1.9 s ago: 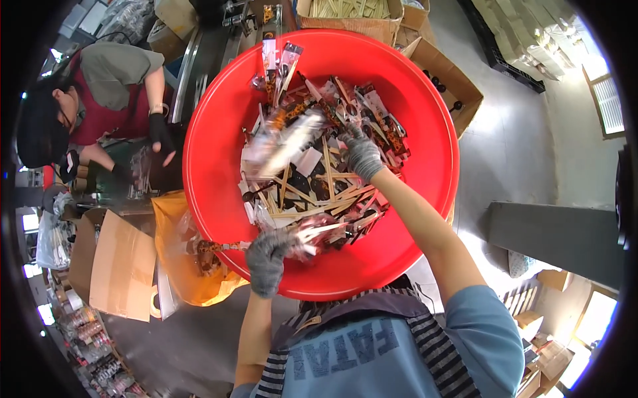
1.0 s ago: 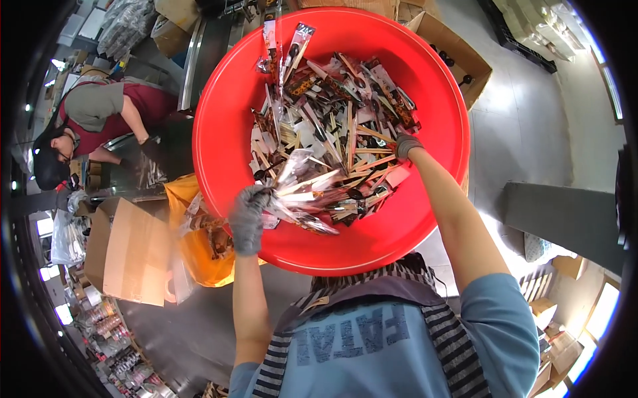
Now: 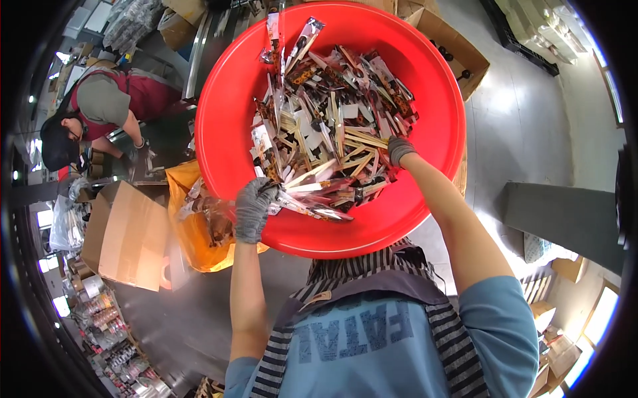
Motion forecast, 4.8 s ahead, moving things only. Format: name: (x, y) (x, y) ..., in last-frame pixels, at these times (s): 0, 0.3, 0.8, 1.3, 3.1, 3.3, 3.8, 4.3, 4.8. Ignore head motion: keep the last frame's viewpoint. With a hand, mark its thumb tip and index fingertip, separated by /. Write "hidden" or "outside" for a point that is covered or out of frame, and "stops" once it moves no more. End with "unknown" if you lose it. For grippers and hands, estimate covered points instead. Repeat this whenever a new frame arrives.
scissors with orange and yellow handles: (391, 147) (411, 142) (345, 174) (337, 202) (390, 136) stops
bunch of plastic cutlery packets: (309, 194) (287, 197) (294, 180) (304, 191) (316, 226) (297, 183) (231, 84) (226, 66) (245, 66)
left hand: (276, 187)/(275, 182) (280, 204)/(279, 196) (284, 194)/(284, 187) (298, 210)/(298, 205) (311, 208)/(311, 213) (303, 195)/(299, 175) (243, 110)/(239, 74) (199, 63)/(198, 45) (259, 79)/(245, 65)
right hand: (390, 154)/(392, 144) (434, 147)/(431, 138) (370, 196)/(359, 141) (354, 214)/(344, 183) (313, 206)/(306, 209) (295, 186)/(298, 158) (199, 128)/(182, 88) (91, 58)/(109, 35) (174, 73)/(183, 31)

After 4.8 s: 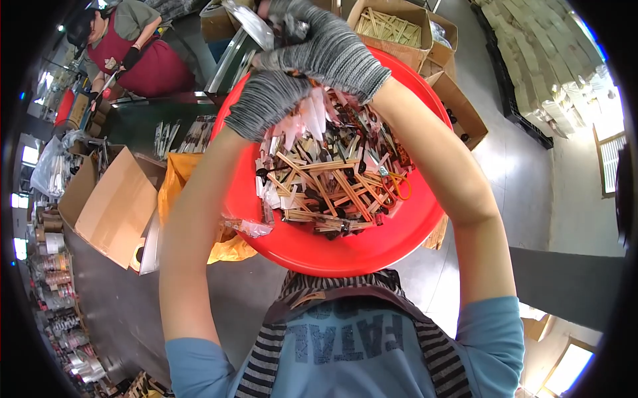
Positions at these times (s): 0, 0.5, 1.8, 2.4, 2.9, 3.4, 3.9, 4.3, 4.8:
bunch of plastic cutlery packets: (299, 80) (342, 118) (318, 117) (192, 143) (204, 197) hidden hidden hidden hidden
long strip of plastic wrappers: (253, 227) (253, 227) (253, 227) (253, 227) (259, 227) (230, 196) (178, 201) (212, 226) hidden
left hand: (308, 95)/(298, 79) (336, 121)/(334, 76) (328, 121)/(319, 83) (166, 139)/(176, 125) (221, 225)/(184, 207) (154, 221)/(149, 223) (171, 205)/(164, 200) (238, 239)/(230, 223) (244, 183)/(250, 196)
right hand: (259, 59)/(273, 28) (345, 89)/(341, 79) (309, 80)/(307, 73) (289, 102)/(287, 91) (278, 219)/(271, 211) (259, 194)/(248, 163) (178, 195)/(176, 182) (273, 169)/(266, 157) (295, 179)/(294, 171)

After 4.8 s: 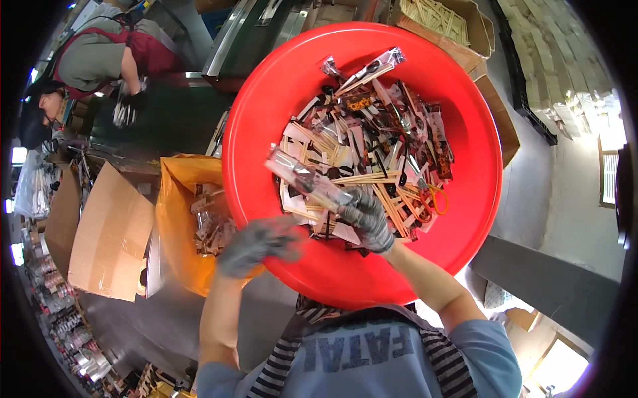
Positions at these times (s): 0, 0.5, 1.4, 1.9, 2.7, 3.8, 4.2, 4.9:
bunch of plastic cutlery packets: (307, 181) (374, 194) (383, 219) (368, 225) (369, 223) (356, 247) (345, 219) (340, 227)
left hand: (279, 223)/(288, 236) (373, 200)/(368, 189) (384, 226)/(359, 183) (367, 214)/(364, 204) (352, 211)/(357, 203) (351, 231)/(351, 221) (341, 226)/(338, 215) (329, 209)/(326, 200)
right hand: (342, 211)/(338, 198) (417, 189)/(418, 172) (403, 222)/(399, 216) (384, 225)/(376, 217) (388, 236)/(389, 233) (366, 140)/(375, 130) (375, 191)/(374, 186) (364, 227)/(363, 221)

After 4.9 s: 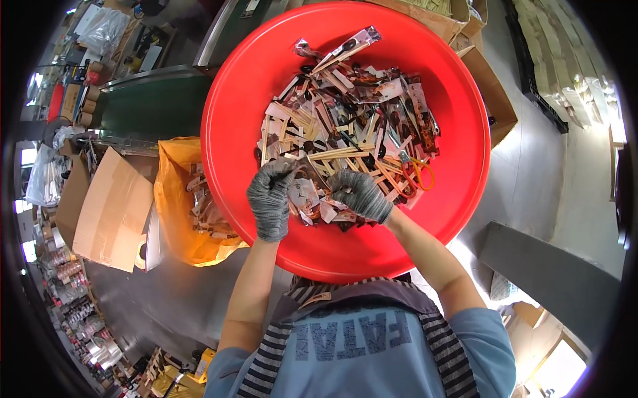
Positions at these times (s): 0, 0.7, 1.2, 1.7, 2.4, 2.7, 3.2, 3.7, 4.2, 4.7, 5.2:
scissors with orange and yellow handles: (412, 165) (412, 165) (409, 178) (397, 182) (366, 171) (372, 188) (367, 186) (313, 198) (309, 210) (311, 214) (311, 215)
bunch of plastic cutlery packets: (306, 194) (298, 210) (279, 201) (286, 203) (287, 205) (289, 205) (291, 208) (292, 208) (289, 212) stops
left hand: (291, 174)/(286, 165) (276, 196)/(270, 189) (256, 204)/(252, 195) (262, 211)/(260, 206) (272, 219)/(270, 212) (270, 218)/(268, 211) (271, 216)/(270, 210) (270, 212)/(268, 204) (270, 214)/(267, 206) (267, 215)/(267, 208) (271, 220)/(270, 211)
right hand: (335, 197)/(334, 190) (404, 157)/(411, 150) (404, 173)/(416, 162) (408, 191)/(399, 189) (386, 176)/(381, 178) (378, 192)/(376, 203) (371, 185)/(368, 194) (333, 213)/(327, 170) (325, 218)/(321, 188) (325, 227)/(318, 192) (328, 236)/(322, 205)

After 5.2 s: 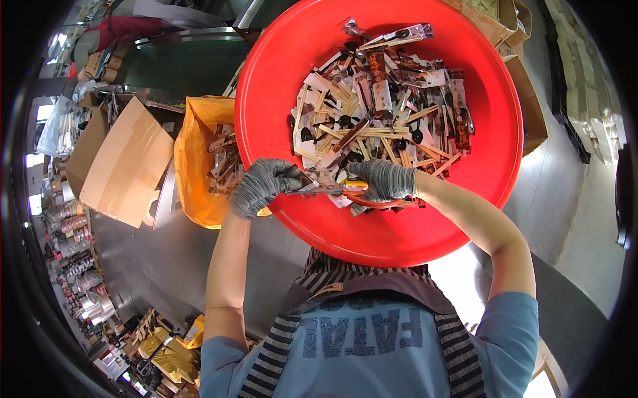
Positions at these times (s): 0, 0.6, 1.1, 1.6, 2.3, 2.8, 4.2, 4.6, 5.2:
scissors with orange and yellow handles: (344, 187) (355, 214) (443, 158) stops
bunch of plastic cutlery packets: (320, 183) (319, 181) (331, 174) (333, 157) (386, 102) (282, 140) (239, 77) (230, 111) (230, 134)
left hand: (299, 188)/(299, 179) (291, 152)/(287, 150) (315, 182)/(306, 161) (325, 150)/(318, 143) (354, 109)/(351, 90) (253, 103)/(252, 85) (227, 53)/(234, 37) (231, 89)/(234, 80) (186, 102)/(228, 92)
right hand: (354, 213)/(352, 181) (370, 228)/(369, 201) (409, 185)/(419, 162) (356, 186)/(357, 178) (387, 148)/(390, 105) (346, 148)/(339, 119) (360, 65)/(362, 46) (354, 123)/(348, 108) (376, 63)/(377, 53)

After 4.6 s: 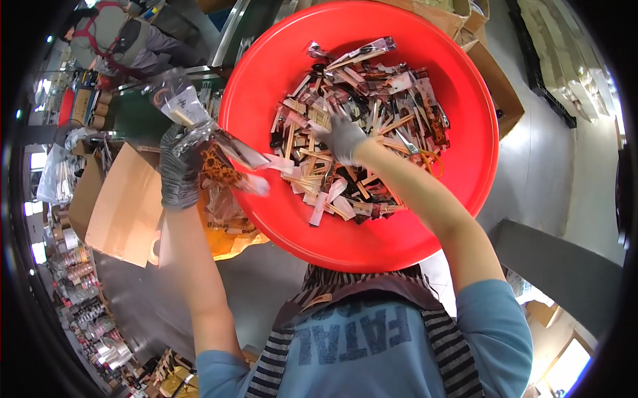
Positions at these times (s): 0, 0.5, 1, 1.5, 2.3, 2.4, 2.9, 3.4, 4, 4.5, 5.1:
scissors with orange and yellow handles: (420, 156) (420, 156) (420, 156) (420, 156) (420, 156) (420, 156) (420, 156) (420, 156) (420, 156) (420, 156) (413, 168)
bunch of plastic cutlery packets: (214, 147) (218, 168) (248, 156) (260, 166) (223, 188) hidden hidden hidden hidden hidden hidden
clear packet of chopsticks and spoon: hidden hidden hidden hidden (351, 102) (344, 99) (265, 72) (276, 110) (327, 142) (332, 154) (332, 152)
left hand: (210, 128)/(212, 119) (173, 144)/(209, 130) (216, 131)/(227, 117) (238, 152)/(240, 143) (212, 190)/(210, 190) (227, 159)/(221, 153) (268, 68)/(276, 63) (252, 83)/(269, 80) (299, 121)/(318, 116) (279, 115)/(302, 91) (286, 127)/(293, 97)
right hand: (330, 141)/(323, 128) (333, 83)/(334, 72) (245, 106)/(261, 86) (228, 118)/(229, 96) (351, 113)/(354, 106) (346, 104)/(344, 97) (346, 104)/(333, 105) (335, 165)/(330, 157) (349, 145)/(343, 153) (418, 157)/(427, 152) (408, 164)/(422, 157)

